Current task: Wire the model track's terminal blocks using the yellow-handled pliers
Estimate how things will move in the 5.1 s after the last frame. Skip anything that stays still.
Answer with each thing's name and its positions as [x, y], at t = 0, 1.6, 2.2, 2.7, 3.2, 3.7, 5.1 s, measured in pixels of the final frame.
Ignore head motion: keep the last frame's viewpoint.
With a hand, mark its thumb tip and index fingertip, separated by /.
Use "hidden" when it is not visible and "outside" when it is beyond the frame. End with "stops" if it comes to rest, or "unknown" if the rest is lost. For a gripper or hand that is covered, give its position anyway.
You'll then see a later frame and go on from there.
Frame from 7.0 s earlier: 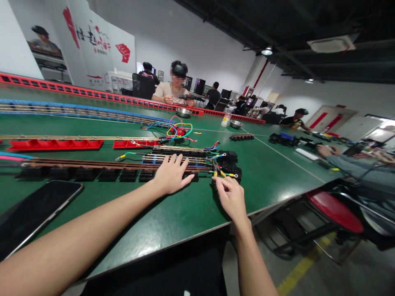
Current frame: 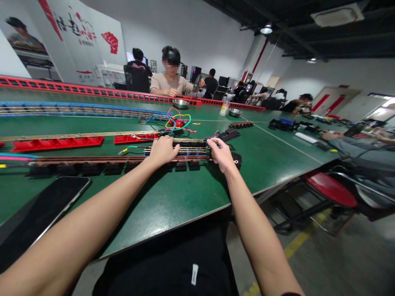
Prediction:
yellow-handled pliers: [215, 144] [217, 141] [213, 148] [211, 153] [209, 152] [221, 142] [223, 140]
right hand: [208, 140]/[210, 143] [221, 135]/[216, 138] [212, 150]/[208, 150] [209, 157]/[206, 154] [205, 155]/[204, 149] [224, 137]/[219, 139] [233, 129]/[226, 135]

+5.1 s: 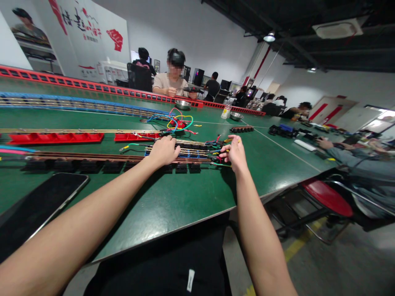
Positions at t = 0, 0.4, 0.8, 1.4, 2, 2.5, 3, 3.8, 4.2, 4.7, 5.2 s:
yellow-handled pliers: [225, 143] [227, 139] [220, 143] [210, 149] [211, 152] [219, 148] [226, 144] [228, 146] [224, 144] stops
left hand: [179, 146]/[174, 145] [179, 146]/[174, 145] [179, 146]/[174, 145] [179, 146]/[173, 145] [179, 145]/[174, 145] [179, 142]/[174, 146] [180, 143]/[174, 146] [175, 129]/[192, 136] [171, 132]/[184, 139] [152, 124]/[166, 133] [147, 124]/[161, 138]

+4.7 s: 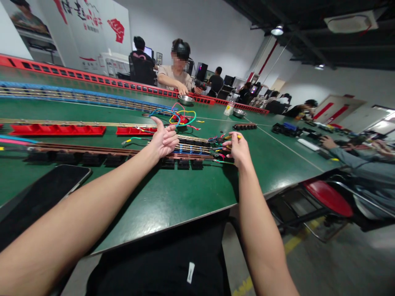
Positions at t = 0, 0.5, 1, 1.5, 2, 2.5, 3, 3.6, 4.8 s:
yellow-handled pliers: [231, 138] [228, 138] [244, 150] [246, 180] [249, 176] [249, 178] [241, 176] [236, 181] [231, 178]
left hand: [154, 118]/[168, 127] [149, 118]/[163, 132] [148, 120]/[174, 122] [177, 120]/[179, 116] [183, 144]/[178, 136] [182, 158]/[178, 137] [168, 160]/[173, 135] [164, 157]/[171, 136] [164, 158]/[173, 137]
right hand: [233, 132]/[228, 134] [227, 131]/[224, 132] [244, 142]/[238, 141] [253, 176]/[245, 170] [257, 175]/[250, 168] [254, 176]/[247, 169] [247, 172]/[240, 166] [240, 175]/[232, 167] [226, 189]/[229, 176]

